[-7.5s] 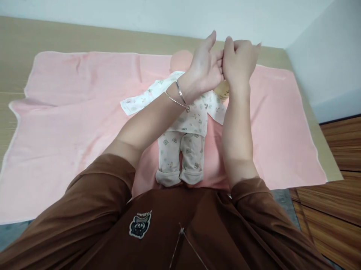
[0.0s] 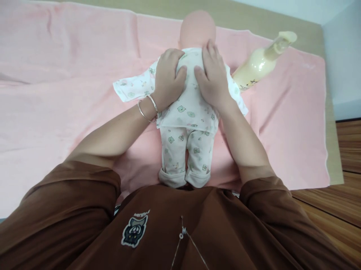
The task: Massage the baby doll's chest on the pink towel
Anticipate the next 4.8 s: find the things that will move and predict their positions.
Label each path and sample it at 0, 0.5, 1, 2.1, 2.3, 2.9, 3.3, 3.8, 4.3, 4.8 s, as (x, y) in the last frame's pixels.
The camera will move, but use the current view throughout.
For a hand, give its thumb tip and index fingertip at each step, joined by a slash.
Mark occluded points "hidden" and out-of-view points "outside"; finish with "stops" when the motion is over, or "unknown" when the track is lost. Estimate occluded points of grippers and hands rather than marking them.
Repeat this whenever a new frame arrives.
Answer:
left hand: (185, 68)/(193, 58) (189, 71)/(191, 64) (188, 63)/(187, 64) (187, 75)/(198, 67) (181, 64)/(187, 65) (189, 65)/(188, 61) (188, 65)/(187, 61) (184, 61)/(188, 68) (193, 78)/(200, 77) (189, 72)/(192, 65)
right hand: (198, 67)/(201, 42) (198, 78)/(200, 57) (195, 81)/(197, 58) (204, 67)/(199, 63) (198, 77)/(195, 56) (198, 65)/(203, 67) (198, 65)/(205, 67) (195, 77)/(197, 62) (203, 60)/(201, 65) (199, 69)/(195, 65)

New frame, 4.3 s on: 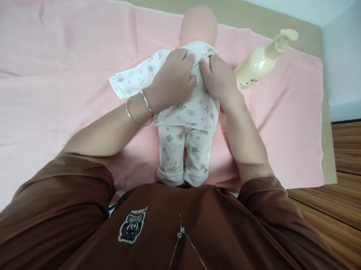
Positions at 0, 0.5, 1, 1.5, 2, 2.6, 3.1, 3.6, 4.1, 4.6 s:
left hand: (192, 75)/(200, 74) (188, 69)/(191, 62) (186, 63)/(190, 68) (187, 66)/(190, 63) (186, 63)/(188, 63) (186, 65)/(185, 61) (188, 72)/(189, 64) (185, 60)/(189, 64) (183, 62)/(189, 62) (191, 79)/(201, 74)
right hand: (203, 57)/(201, 62) (199, 66)/(195, 62) (196, 71)/(198, 63) (198, 64)/(195, 59) (194, 74)/(192, 63) (198, 65)/(202, 65) (200, 65)/(202, 64) (195, 74)/(191, 68) (193, 76)/(199, 59) (202, 65)/(199, 63)

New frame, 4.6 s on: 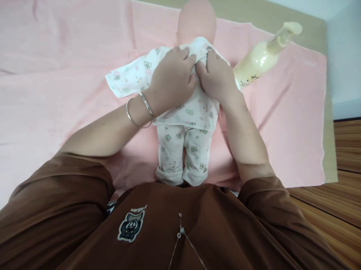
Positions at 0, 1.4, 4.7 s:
left hand: (190, 76)/(200, 71) (187, 57)/(188, 56) unknown
right hand: (201, 61)/(199, 59) (198, 63)/(198, 69) unknown

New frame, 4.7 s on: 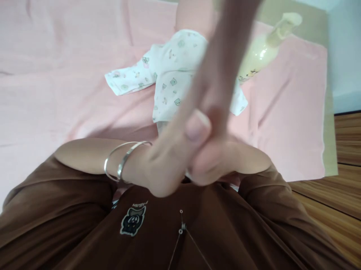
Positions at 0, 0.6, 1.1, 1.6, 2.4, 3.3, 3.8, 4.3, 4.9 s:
baby doll in white printed pajamas: (180, 89) (180, 89) (187, 91) (186, 91) (186, 91) (187, 92) (185, 91) stops

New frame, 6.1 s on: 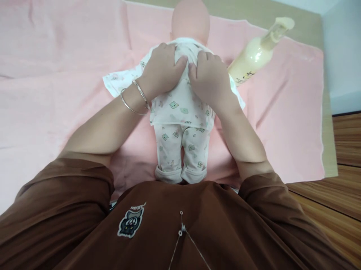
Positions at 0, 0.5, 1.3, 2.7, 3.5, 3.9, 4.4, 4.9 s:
left hand: (181, 57)/(180, 60) (184, 58)/(181, 57) (185, 63)/(182, 57) (185, 62)/(184, 72) (178, 54)/(179, 65) (182, 57)/(179, 56) (180, 58)/(178, 55) (178, 63)/(181, 53)
right hand: (193, 62)/(193, 63) (193, 54)/(196, 61) (194, 55)/(198, 59) (193, 56)/(197, 68) (189, 71)/(188, 65) (192, 59)/(195, 65) (192, 60)/(199, 60) (191, 62)/(197, 57)

